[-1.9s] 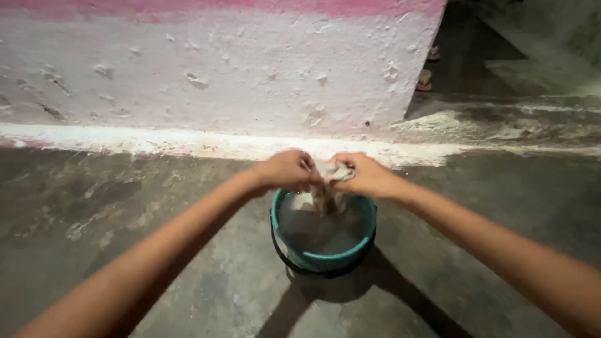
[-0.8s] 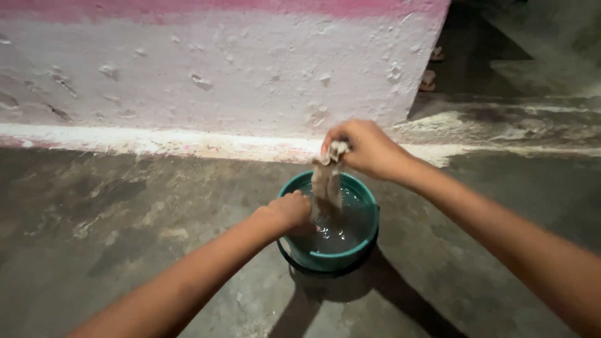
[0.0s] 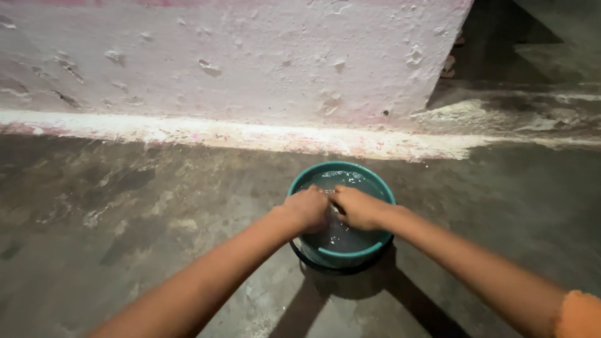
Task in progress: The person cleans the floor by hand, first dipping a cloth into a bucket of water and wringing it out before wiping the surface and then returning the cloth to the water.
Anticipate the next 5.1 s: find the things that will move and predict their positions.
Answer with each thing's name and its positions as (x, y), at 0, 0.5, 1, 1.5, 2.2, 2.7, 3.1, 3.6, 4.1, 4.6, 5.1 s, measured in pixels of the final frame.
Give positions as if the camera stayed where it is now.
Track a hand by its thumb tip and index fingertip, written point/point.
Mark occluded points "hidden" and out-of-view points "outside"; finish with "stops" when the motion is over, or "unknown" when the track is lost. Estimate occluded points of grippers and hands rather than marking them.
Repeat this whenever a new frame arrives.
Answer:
beige cloth: (334, 206) (345, 193) (343, 184) (342, 171) (340, 152) (325, 197) (332, 198) (339, 195) (341, 208) (339, 194) (350, 195)
left hand: (324, 219)/(321, 206) (319, 220)/(319, 201) (315, 217)/(311, 193) (318, 213)/(316, 196) (340, 191)/(349, 180) (314, 178)/(306, 166) (349, 155)/(348, 140) (344, 155)/(336, 148) (335, 217)/(333, 207) (350, 170)/(341, 149) (345, 186)/(339, 142)
right hand: (339, 214)/(331, 204) (342, 183)/(334, 176) (348, 160)/(331, 155) (340, 217)/(325, 210) (359, 105)/(352, 110) (358, 202)/(348, 187) (350, 173)/(365, 132) (351, 165)/(342, 139) (344, 218)/(344, 205) (358, 170)/(356, 151) (355, 183)/(340, 159)

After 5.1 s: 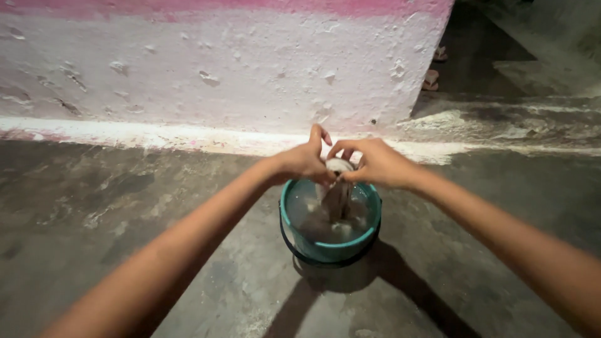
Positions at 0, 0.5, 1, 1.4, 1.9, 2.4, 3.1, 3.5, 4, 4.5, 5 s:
beige cloth: (336, 191) (331, 209) (337, 183) (328, 204) (326, 183) (336, 151) (339, 179) (335, 179) (328, 172) (328, 167) (341, 187)
left hand: (332, 182)/(327, 142) (322, 211)/(322, 176) (317, 203)/(314, 161) (310, 209)/(313, 174) (330, 215)/(331, 179) (342, 182)/(337, 181) (332, 167)/(347, 171) (330, 166)/(341, 166) (328, 178)/(336, 175) (324, 182)/(332, 176) (313, 189)/(347, 154)
right hand: (340, 179)/(327, 157) (336, 218)/(324, 201) (343, 160)/(335, 146) (338, 201)/(327, 188) (329, 170)/(325, 159) (363, 104)/(361, 97) (349, 209)/(342, 184) (330, 196)/(328, 180) (336, 184)/(336, 175) (332, 175)/(334, 174) (332, 180)/(328, 191)

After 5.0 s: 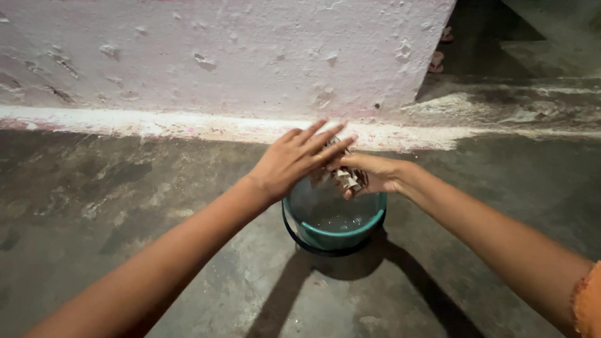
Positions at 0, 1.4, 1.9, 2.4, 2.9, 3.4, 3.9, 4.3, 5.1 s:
beige cloth: (342, 169) (333, 161) (327, 182) (334, 174) (342, 165) (333, 182) (334, 185) (332, 184) (329, 181)
left hand: (313, 171)/(349, 133) (321, 155)/(319, 148) (323, 190)/(316, 190) (327, 162)/(349, 135) (329, 159)/(337, 146) (336, 192)/(330, 186) (346, 198)/(341, 201) (344, 199)/(341, 203) (341, 192)/(338, 197)
right hand: (333, 162)/(328, 174) (322, 176)/(331, 185) (332, 174)/(326, 161) (336, 172)/(340, 171) (331, 189)/(352, 181) (342, 179)/(326, 151) (335, 183)/(327, 170) (329, 181)/(327, 169) (335, 191)/(321, 169)

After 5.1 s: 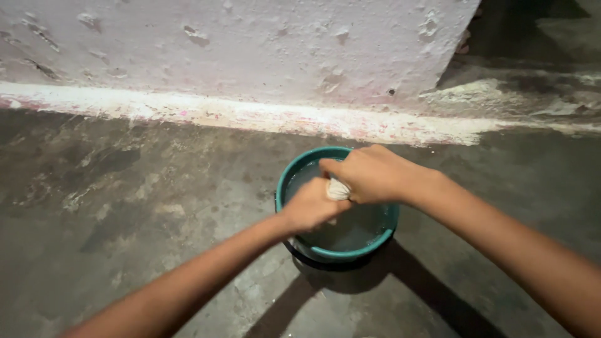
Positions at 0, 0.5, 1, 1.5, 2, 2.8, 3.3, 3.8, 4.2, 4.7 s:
beige cloth: (338, 190) (401, 175) (574, 212) outside outside outside outside hidden hidden hidden
left hand: (352, 204)/(348, 209) (388, 184)/(381, 164) (545, 182)/(551, 189) outside outside outside outside outside outside unknown
right hand: (346, 201)/(329, 175) (414, 207)/(400, 150) outside outside outside unknown

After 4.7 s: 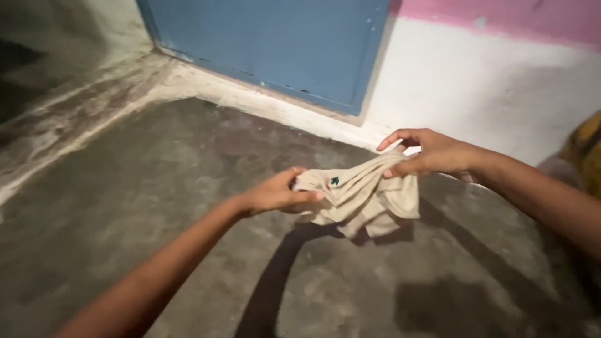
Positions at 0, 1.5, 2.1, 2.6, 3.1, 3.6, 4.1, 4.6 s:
beige cloth: (362, 195) (372, 250) (351, 228) (378, 253) (396, 245) (508, 280) (398, 229) (526, 269)
left hand: (319, 196)/(313, 180) (315, 265)/(311, 255) (311, 259)/(310, 253) (340, 254)/(343, 248) (342, 244)/(338, 240) (369, 247)/(368, 234) (361, 232)/(382, 206) (379, 215)/(407, 194)
right hand: (388, 173)/(381, 153) (353, 254)/(368, 220) (352, 223)/(356, 205) (376, 254)/(379, 228) (385, 253)/(389, 233) (489, 276)/(508, 252) (391, 248)/(384, 219) (516, 273)/(526, 248)

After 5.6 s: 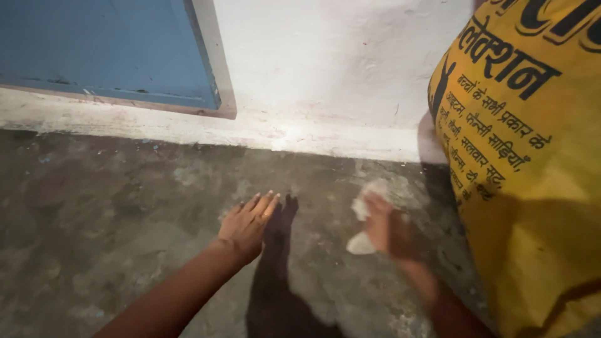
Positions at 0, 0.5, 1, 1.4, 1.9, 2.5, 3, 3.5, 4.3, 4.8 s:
beige cloth: (372, 216) (324, 173) (338, 168) (361, 169) (330, 168) (335, 174) (407, 167) (416, 210) (419, 184) (426, 225)
left hand: (254, 235)/(274, 195) (268, 216)/(272, 179) (266, 199)/(271, 162) (267, 200)/(271, 164) (282, 194)/(281, 162) (281, 197)/(285, 164) (283, 203)/(288, 168) (278, 206)/(285, 169) (285, 209)/(291, 177) (284, 215)/(293, 182)
right hand: (367, 219)/(363, 197) (314, 177)/(315, 157) (343, 172)/(333, 155) (359, 169)/(359, 153) (333, 168)/(322, 151) (334, 172)/(323, 159) (381, 179)/(401, 152) (395, 212)/(416, 194) (404, 179)/(415, 166) (407, 224)/(422, 206)

